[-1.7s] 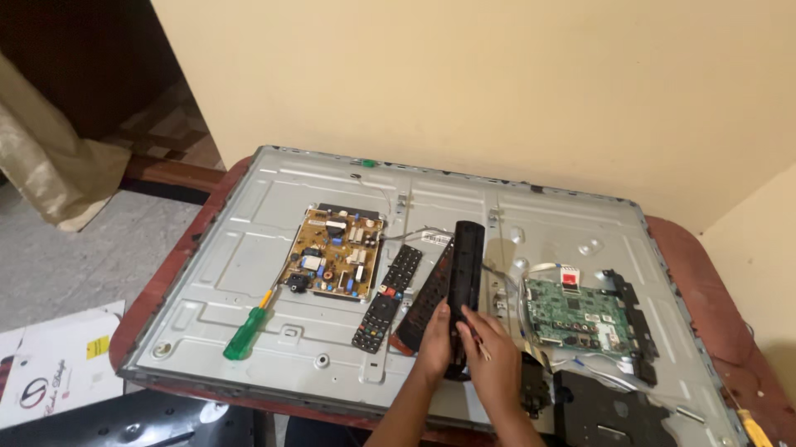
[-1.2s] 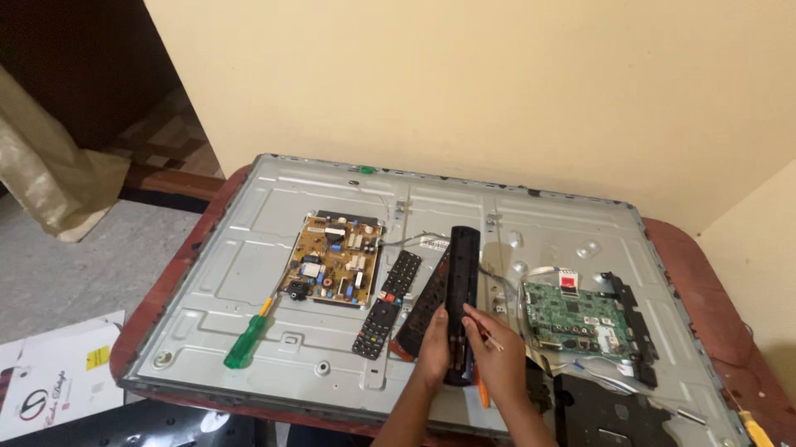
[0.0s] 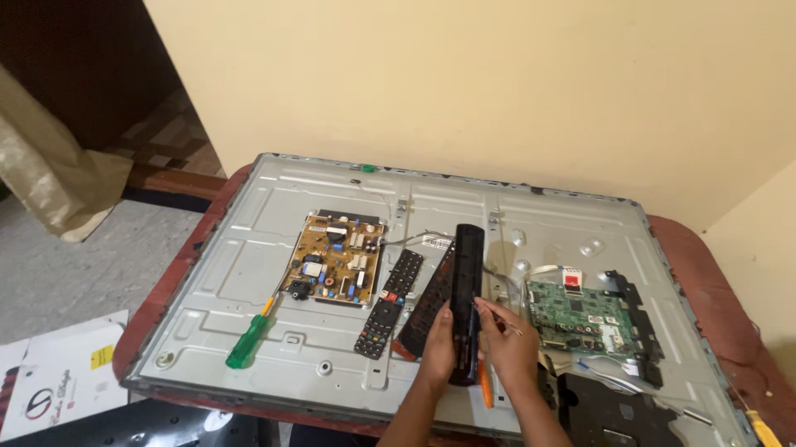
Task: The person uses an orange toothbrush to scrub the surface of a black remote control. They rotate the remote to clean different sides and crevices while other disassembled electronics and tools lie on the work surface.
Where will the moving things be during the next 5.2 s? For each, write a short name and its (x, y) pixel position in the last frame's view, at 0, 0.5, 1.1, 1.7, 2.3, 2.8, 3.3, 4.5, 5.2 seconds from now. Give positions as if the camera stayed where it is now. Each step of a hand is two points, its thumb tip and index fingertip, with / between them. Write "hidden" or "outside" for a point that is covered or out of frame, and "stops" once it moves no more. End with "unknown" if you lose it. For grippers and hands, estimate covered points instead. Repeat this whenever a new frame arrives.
thin precision screwdriver: (501, 322) (461, 319) (475, 325) (485, 330) (498, 334) (516, 348) (501, 337) (506, 335) (479, 340)
right hand: (480, 310)/(476, 299) (470, 328)/(466, 318) (470, 325)/(467, 315) (475, 327)/(469, 314) (483, 331)/(478, 319) (491, 339)/(487, 326) (483, 334)/(479, 321) (482, 325)/(476, 320) (466, 334)/(463, 321)

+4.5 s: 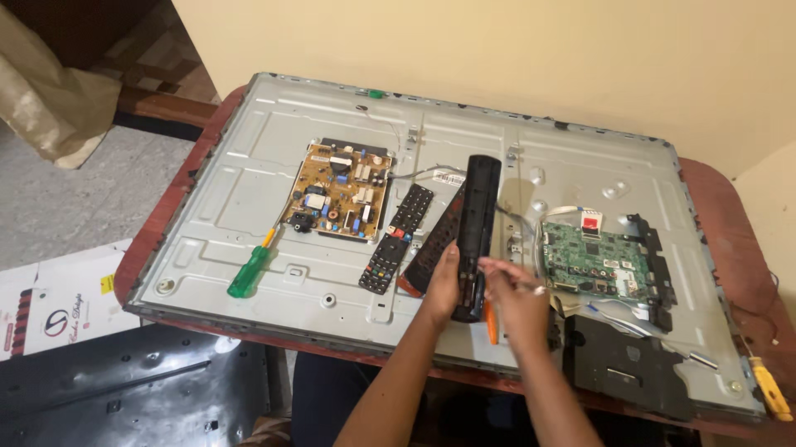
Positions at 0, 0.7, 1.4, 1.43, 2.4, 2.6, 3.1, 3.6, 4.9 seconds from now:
thin precision screwdriver: (514, 279) (487, 284) (485, 286) (486, 286) (486, 293) (482, 295) (482, 294) (485, 291) (486, 282)
left hand: (452, 246)/(469, 237) (450, 246)/(469, 238) (447, 248)/(473, 242) (447, 247)/(473, 243) (445, 246)/(482, 256) (443, 245)/(481, 254) (444, 246)/(481, 255) (443, 247)/(482, 256) (443, 257)/(468, 267)
right hand: (490, 268)/(483, 263) (473, 277)/(471, 263) (474, 283)/(466, 273) (473, 283)/(466, 272) (469, 286)/(462, 276) (468, 286)/(461, 276) (468, 290)/(463, 279) (471, 286)/(465, 275) (473, 278)/(467, 268)

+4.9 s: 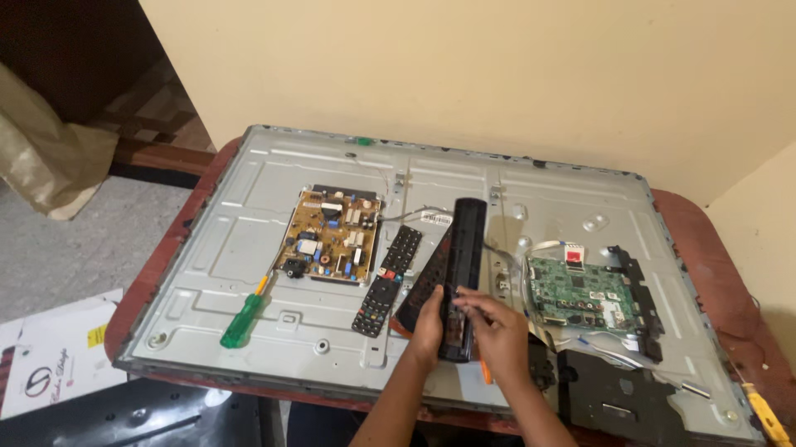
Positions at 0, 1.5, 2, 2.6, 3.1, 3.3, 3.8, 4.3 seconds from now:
thin precision screwdriver: (479, 313) (479, 313) (478, 320) (499, 311) (495, 328) (492, 330) (486, 327) (483, 322)
left hand: (437, 288)/(461, 298) (442, 287)/(464, 285) (445, 288)/(464, 279) (445, 286)/(462, 275) (444, 294)/(459, 281) (444, 288)/(459, 284) (447, 285)/(462, 278) (446, 283)/(461, 275)
right hand: (466, 309)/(459, 300) (469, 308)/(462, 297) (468, 315)/(463, 305) (489, 310)/(494, 301) (480, 317)/(483, 309) (478, 317)/(475, 301) (475, 318)/(476, 308) (469, 312)/(473, 299)

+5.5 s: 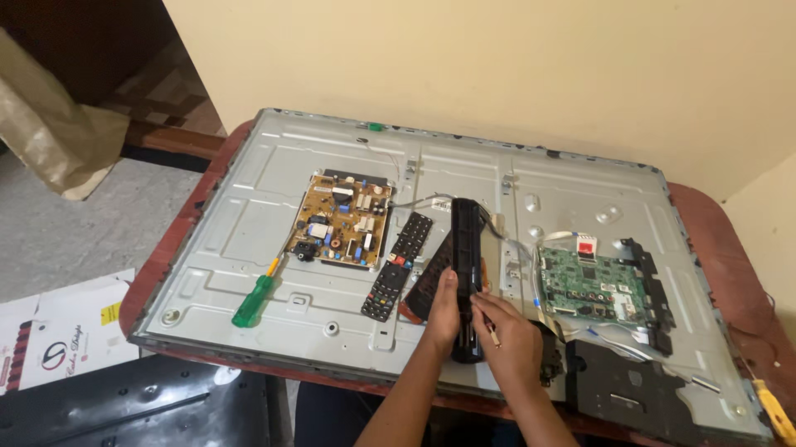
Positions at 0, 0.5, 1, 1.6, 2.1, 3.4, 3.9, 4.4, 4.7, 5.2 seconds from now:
thin precision screwdriver: (488, 323) (508, 300) (503, 298) (501, 296) (496, 291) (501, 284) (489, 304) (486, 298) (487, 292) (484, 288)
right hand: (475, 310)/(475, 296) (493, 290)/(494, 276) (487, 284)/(487, 272) (486, 288)/(483, 277) (479, 279)/(480, 268) (488, 275)/(488, 268) (477, 299)/(473, 289) (471, 294)/(469, 284) (472, 287)/(470, 278) (471, 284)/(469, 276)

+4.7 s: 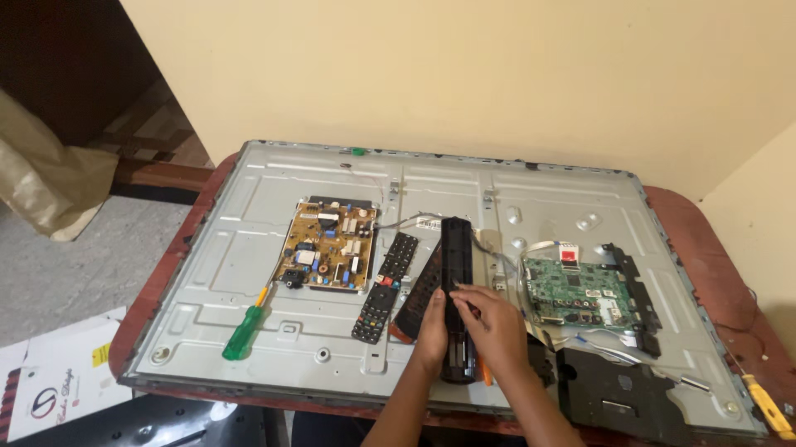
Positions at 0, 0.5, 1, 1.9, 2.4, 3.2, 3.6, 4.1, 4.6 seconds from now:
thin precision screwdriver: (473, 307) (469, 303) (471, 314) (495, 285) (500, 279) (506, 284) (511, 284) (492, 283) (485, 283)
left hand: (436, 292)/(450, 287) (437, 288)/(453, 281) (437, 289)/(450, 282) (448, 295)/(466, 288) (447, 293)/(468, 289) (445, 292)/(469, 294) (446, 293)/(469, 294) (445, 293)/(465, 287) (443, 293)/(462, 282)
right hand: (457, 303)/(455, 294) (456, 299)/(454, 291) (454, 309)/(453, 301) (485, 284)/(482, 272) (484, 274)/(485, 261) (489, 279)/(487, 267) (491, 279)/(489, 268) (476, 274)/(479, 263) (467, 276)/(468, 265)

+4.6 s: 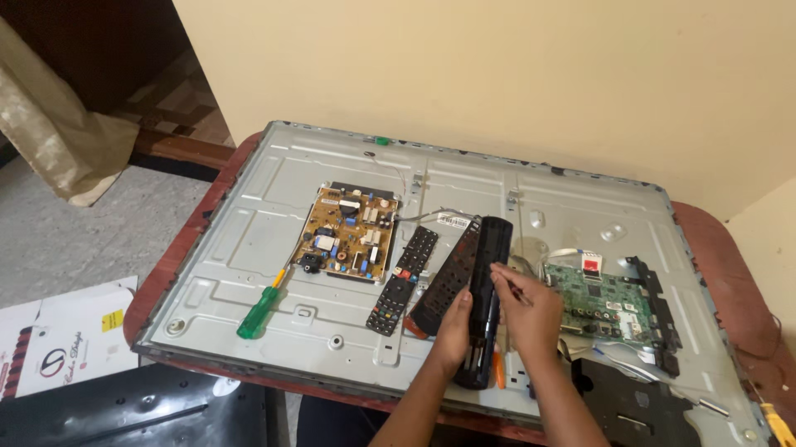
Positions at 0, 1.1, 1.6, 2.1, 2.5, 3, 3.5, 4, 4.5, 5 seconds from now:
thin precision screwdriver: (512, 284) (516, 277) (515, 277) (504, 283) (510, 280) (513, 285) (503, 290) (499, 284) (505, 273) (528, 259)
right hand: (494, 276)/(496, 264) (497, 266)/(493, 259) (494, 267)/(490, 257) (491, 275)/(494, 268) (498, 272)/(500, 264) (503, 275)/(498, 268) (495, 280)/(491, 270) (493, 272)/(486, 266) (501, 270)/(496, 262) (522, 247)/(515, 241)

